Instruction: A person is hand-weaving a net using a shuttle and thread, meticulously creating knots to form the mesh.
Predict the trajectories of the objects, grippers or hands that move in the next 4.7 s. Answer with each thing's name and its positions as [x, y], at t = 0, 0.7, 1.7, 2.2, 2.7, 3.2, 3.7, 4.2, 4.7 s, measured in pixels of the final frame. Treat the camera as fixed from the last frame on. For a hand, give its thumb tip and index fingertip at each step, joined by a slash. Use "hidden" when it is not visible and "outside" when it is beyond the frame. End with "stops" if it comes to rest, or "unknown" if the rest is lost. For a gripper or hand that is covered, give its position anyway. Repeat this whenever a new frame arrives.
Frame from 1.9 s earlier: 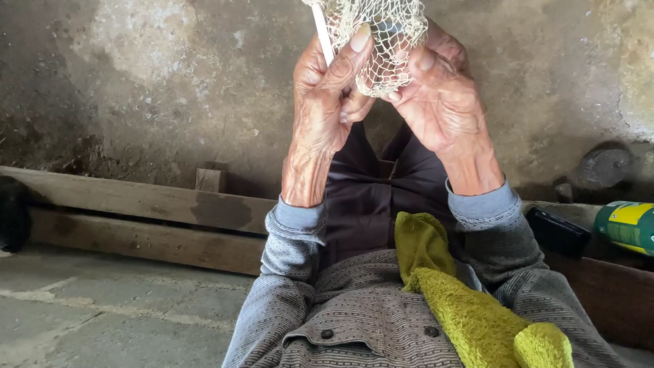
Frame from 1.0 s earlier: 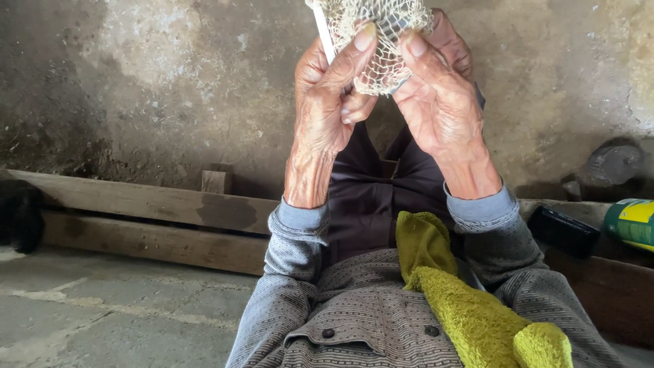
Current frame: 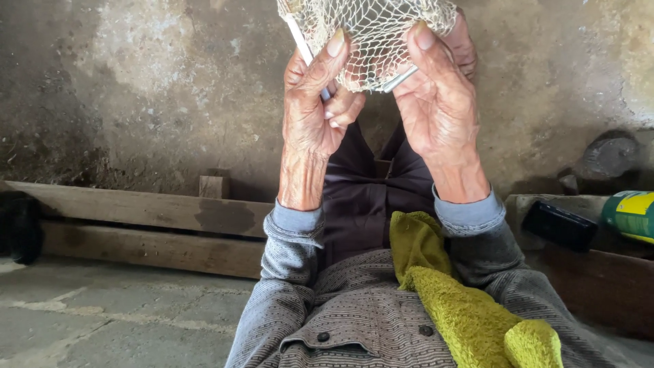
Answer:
white mesh net: [373, 36] [366, 35] [390, 32] [392, 28] [387, 25] [370, 25] [338, 27] [336, 34] [334, 35]
wooden netting shuttle with white thread: [305, 51] [295, 61] [331, 141] [362, 166] [359, 161] [293, 77] [275, 73] [272, 78] [295, 104]
left hand: [342, 51]/[337, 61] [313, 59]/[329, 55] [357, 134]/[378, 142] [390, 169]/[399, 157] [387, 165]/[393, 154] [326, 60]/[332, 66] [306, 62]/[312, 63] [288, 55]/[306, 68] [293, 105]/[324, 101]
right hand: [415, 41]/[430, 25] [411, 40]/[417, 26] [439, 21]/[448, 25] [435, 26]/[445, 23] [438, 19]/[435, 14] [409, 40]/[421, 22] [388, 42]/[391, 33] [379, 44]/[378, 40] [386, 54]/[361, 27]

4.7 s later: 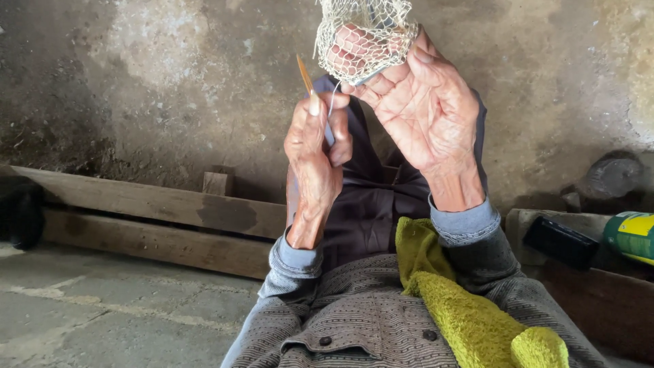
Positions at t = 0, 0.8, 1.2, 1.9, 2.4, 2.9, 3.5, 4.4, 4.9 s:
white mesh net: [363, 37] [360, 43] [355, 48] [362, 51] [345, 52] [346, 53] [354, 51] stops
wooden netting shuttle with white thread: [316, 102] [367, 151] [396, 166] [315, 91] [291, 70] [267, 75] [276, 75] [272, 72] [290, 138]
left hand: [314, 103]/[344, 101] [385, 153]/[387, 152] [407, 174]/[413, 167] [309, 85]/[337, 107] [311, 85]/[323, 64] [315, 58]/[316, 80] [331, 60]/[328, 58] [324, 53]/[322, 78] [325, 121]/[332, 127]
right hand: [413, 58]/[390, 30] [418, 68]/[394, 15] [390, 76]/[374, 25] [393, 68]/[400, 60] [394, 59]/[397, 53] [389, 49]/[382, 52] [378, 60]/[384, 48] [381, 56]/[390, 22] [379, 51]/[390, 30]

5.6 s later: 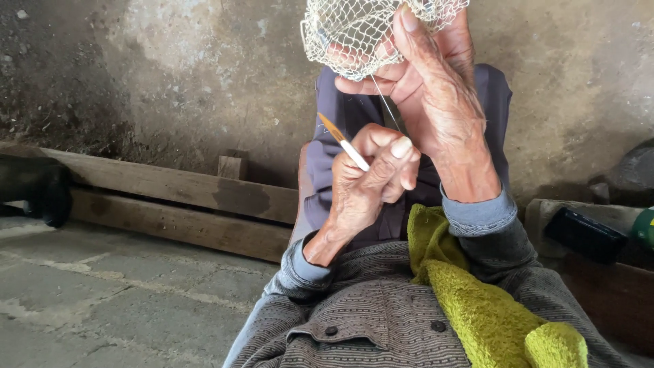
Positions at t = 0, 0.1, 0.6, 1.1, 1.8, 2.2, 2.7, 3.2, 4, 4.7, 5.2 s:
white mesh net: [366, 31] [363, 33] [375, 31] [369, 34] [378, 32] [383, 30] [382, 31] [380, 30] [371, 35] [367, 40] [366, 37]
wooden netting shuttle with white thread: [354, 154] [359, 154] [283, 117] [303, 144] [313, 123] [336, 148] [370, 158] [381, 188] [373, 173] [369, 184] [343, 167]
left hand: [403, 145]/[407, 156] [408, 147]/[413, 159] [314, 89]/[325, 83] [351, 101]/[347, 90] [359, 99]/[355, 79] [380, 120]/[379, 113] [411, 130]/[416, 126] [398, 175]/[440, 150] [429, 155]/[432, 143] [434, 164]/[433, 145] [392, 147]/[404, 136]
right hand: [406, 23]/outside [405, 26]/outside [404, 25]/outside [407, 20]/outside [412, 26]/outside [416, 26]/[426, 10] [404, 37]/[416, 16] [414, 32]/[416, 16] [400, 42]/[405, 42] [405, 64]/[421, 30] [402, 44]/[409, 59]

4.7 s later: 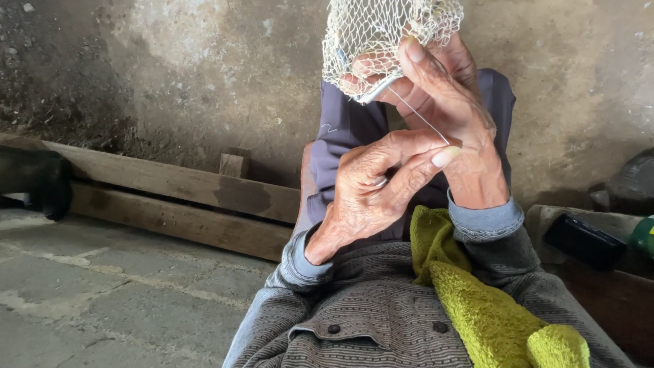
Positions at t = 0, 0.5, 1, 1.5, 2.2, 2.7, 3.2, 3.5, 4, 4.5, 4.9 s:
white mesh net: [378, 41] [379, 37] [384, 36] [383, 34] [381, 30] [382, 33] [396, 38] [397, 38] [392, 38] [382, 34] [381, 28]
wooden netting shuttle with white thread: [378, 182] [352, 165] [398, 136] [383, 111] [381, 115] hidden hidden hidden hidden hidden hidden
left hand: [443, 164]/[443, 144] [402, 146]/[414, 135] [403, 128]/[425, 130] [381, 112]/[389, 103] [381, 109]/[375, 105] [381, 104]/[368, 100] [379, 102]/[372, 91] [376, 100]/[367, 92] [359, 100]/[366, 97] [348, 111]/[353, 83] [363, 89]/[368, 71]
right hand: [415, 65]/[432, 32] [415, 45]/[420, 59] [421, 44]/[427, 37] [421, 48]/[428, 43] [419, 39]/[421, 58] [420, 40]/[422, 57] [421, 54]/[427, 66] [425, 53]/[448, 73] [422, 52]/[448, 75] [404, 56]/[411, 40] [392, 56]/[412, 51]

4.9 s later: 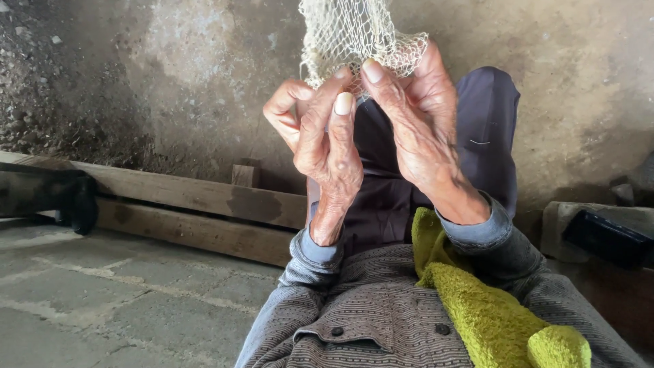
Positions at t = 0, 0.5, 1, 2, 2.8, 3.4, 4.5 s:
white mesh net: [354, 43] [361, 49] [381, 41] [353, 39] [379, 37] [362, 24] [367, 22]
wooden netting shuttle with white thread: hidden [259, 179] [367, 215] [351, 152] [363, 135] [345, 111] [351, 108]
left hand: [342, 100]/[346, 83] [272, 162]/[261, 153] [334, 162]/[343, 161] [303, 94]/[348, 95] [342, 72]/[346, 76] [358, 68]/[348, 86] [340, 48]/[344, 44]
right hand: [366, 68]/[383, 62] [370, 73]/[416, 80] [389, 51]/[402, 44] [390, 66]/[398, 51] [416, 68]/[418, 40] [396, 47]/[409, 31] [428, 31]/[437, 35]

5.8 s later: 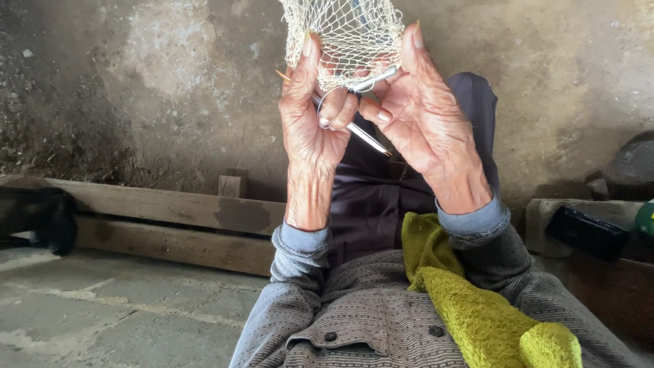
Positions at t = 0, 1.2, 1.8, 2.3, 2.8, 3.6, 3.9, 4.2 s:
white mesh net: [349, 39] [365, 48] [369, 45] [370, 48] [365, 48] stops
wooden netting shuttle with white thread: [339, 117] [333, 129] [333, 141] [346, 124] [337, 117] [331, 113] stops
left hand: [311, 55]/[318, 50] [305, 60]/[327, 27] [290, 97]/[330, 120] [343, 78]/[344, 68] [330, 68]/[340, 50] [330, 58]/[324, 60] [332, 60]/[318, 78] [328, 61]/[326, 66]
right hand: [413, 32]/[369, 37] [418, 39]/[431, 60] [420, 37]/[428, 37] [413, 34]/[400, 35] [421, 33]/[402, 39] [408, 39]/[408, 49] stops

